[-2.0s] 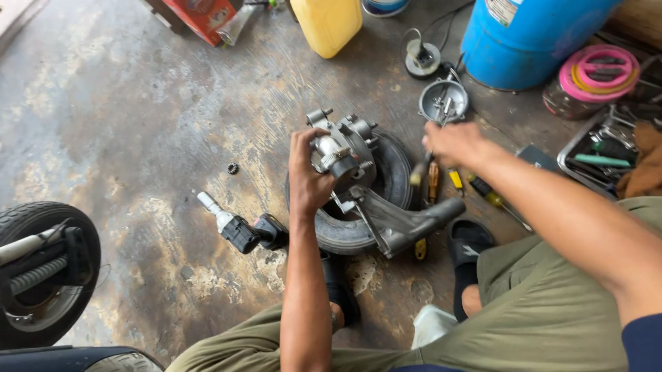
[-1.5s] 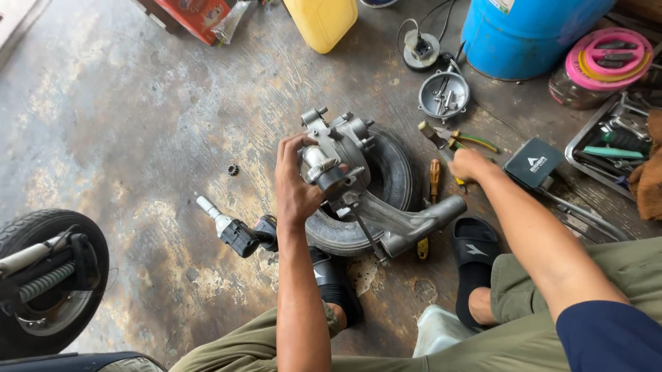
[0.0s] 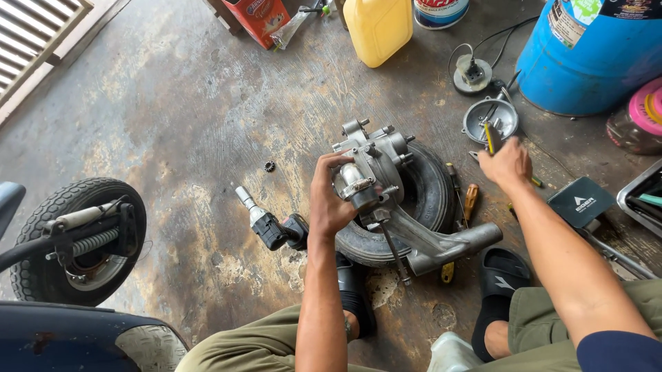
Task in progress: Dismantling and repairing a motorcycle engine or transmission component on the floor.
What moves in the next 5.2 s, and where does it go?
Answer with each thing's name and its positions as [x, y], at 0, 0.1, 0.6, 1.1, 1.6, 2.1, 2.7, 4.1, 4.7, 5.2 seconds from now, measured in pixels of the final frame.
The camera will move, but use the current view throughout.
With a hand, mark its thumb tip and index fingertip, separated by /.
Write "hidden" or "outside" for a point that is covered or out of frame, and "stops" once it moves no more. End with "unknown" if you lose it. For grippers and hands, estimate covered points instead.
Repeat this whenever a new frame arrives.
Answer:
grey metal engine crankcase: [380, 181] [378, 184] [359, 196] [356, 195] [366, 189] [374, 184] [370, 181] [365, 189] [360, 189] [348, 187]
yellow utility knife: [490, 138] [489, 126] [440, 104] [422, 89] [509, 138] [495, 129] [502, 99] [446, 130] [400, 150] [344, 161]
left hand: [383, 191]/[352, 160] [381, 191]/[348, 164] [353, 216]/[313, 184] [349, 218]/[305, 187] [361, 223]/[324, 181] [361, 228]/[334, 183] [355, 242]/[325, 192] [330, 237]/[325, 183] [337, 239]/[327, 184] [313, 222]/[326, 188]
right hand: [485, 155]/[508, 147] [481, 140]/[499, 134] [430, 96]/[429, 100] [409, 80]/[403, 77] [449, 134]/[452, 129] [473, 132]/[462, 133] [494, 128]/[514, 104] [441, 165]/[448, 137] [425, 173]/[431, 154] [348, 199]/[341, 185]

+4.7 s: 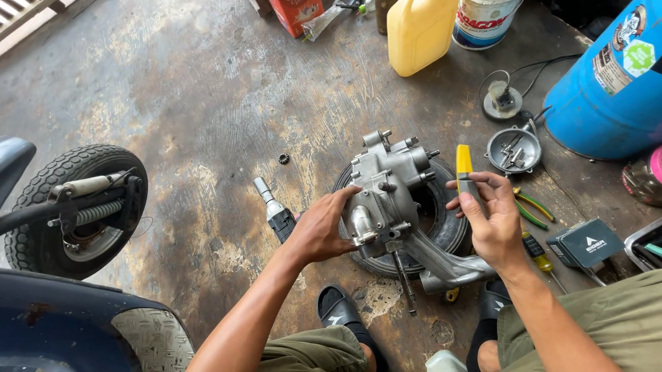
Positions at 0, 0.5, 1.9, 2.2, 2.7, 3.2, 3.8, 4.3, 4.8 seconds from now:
yellow utility knife: [464, 174] [399, 172] [522, 146] [516, 153] [479, 174] [447, 215] [439, 237] [433, 260] [447, 240]
left hand: [359, 245]/[357, 187] [343, 227]/[358, 193] [347, 204]/[359, 194] [352, 204]/[360, 197] [359, 202]/[354, 204] [359, 201]/[363, 194] [363, 196]/[366, 192] stops
right hand: [465, 194]/[474, 175] [380, 208]/[374, 192] [506, 167]/[540, 140] [509, 154]/[493, 161] [482, 176]/[464, 178] [446, 222]/[443, 207] [437, 240]/[432, 221] [423, 264]/[427, 256] [438, 241]/[437, 224]

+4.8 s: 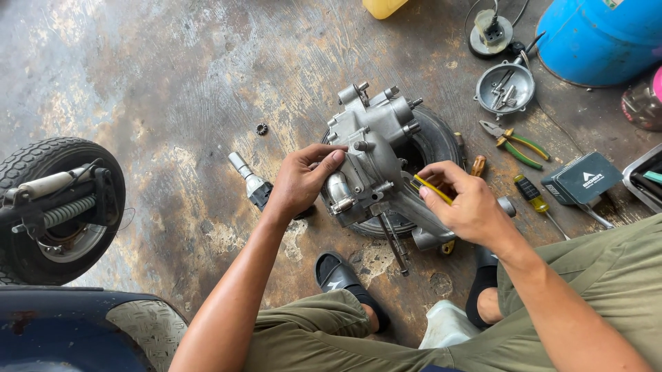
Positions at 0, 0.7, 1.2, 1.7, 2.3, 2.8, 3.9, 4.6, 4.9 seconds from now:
yellow utility knife: [434, 191] [415, 219] [406, 233] [400, 237] [392, 241] [424, 235] [427, 209] [420, 216] [414, 217]
left hand: [341, 156]/[346, 149] [342, 156]/[347, 149] [345, 155]/[349, 148] [347, 155]/[349, 148] [347, 156]/[349, 150] [349, 155]/[355, 146] [361, 136]/[363, 120] stops
right hand: [425, 193]/[423, 176] [401, 213]/[395, 200] [398, 222]/[382, 197] [388, 220]/[387, 207] [382, 217]/[380, 206] [415, 210]/[405, 195] [387, 195]/[393, 177] [381, 197]/[387, 186] [377, 199]/[381, 187]

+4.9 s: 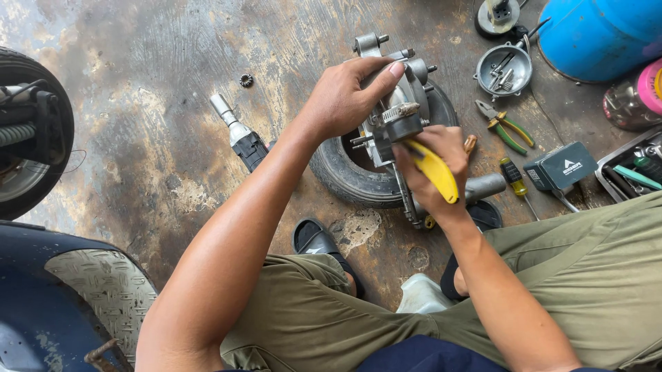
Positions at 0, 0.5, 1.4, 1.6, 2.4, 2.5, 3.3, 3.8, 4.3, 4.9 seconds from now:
grey metal engine crankcase: [400, 109] [401, 107] [402, 109] [402, 109] [401, 110] [401, 109] [408, 105] [411, 100] stops
yellow utility knife: [432, 168] [440, 169] [427, 175] [419, 175] [428, 167] [462, 161] [491, 157] [455, 152] [463, 152] [471, 103]
left hand: [398, 71]/[391, 65] [399, 70]/[392, 65] [398, 74]/[392, 69] [398, 74]/[392, 70] [398, 76]/[390, 72] [399, 76]/[389, 72] [389, 81]/[385, 71] [395, 79]/[390, 70] [394, 80]/[389, 71] [390, 82]/[388, 71]
right hand: [396, 148]/[403, 134] [406, 142]/[418, 134] [395, 154]/[410, 143] [384, 160]/[394, 144] [388, 161]/[396, 145] [423, 142]/[426, 132] [452, 136]/[458, 127] [413, 136]/[423, 125] [428, 130]/[438, 121] [427, 118]/[430, 112]

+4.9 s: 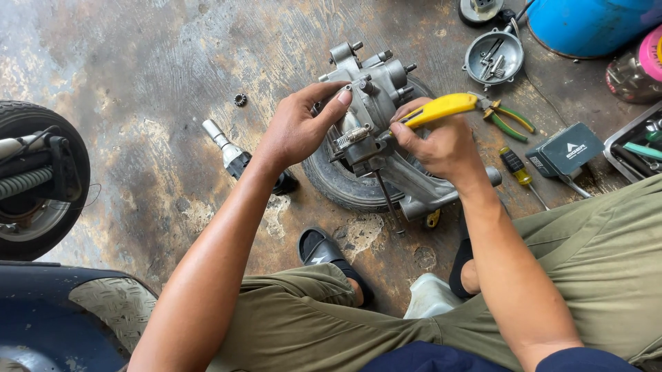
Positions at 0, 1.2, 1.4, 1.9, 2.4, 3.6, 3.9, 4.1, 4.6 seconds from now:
yellow utility knife: [437, 110] [414, 97] [413, 93] [415, 98] [416, 100] [422, 103] stops
right hand: [394, 129]/[398, 121] [384, 125]/[393, 124] [384, 127]/[393, 125] [381, 125]/[390, 123] [383, 129]/[392, 128] stops

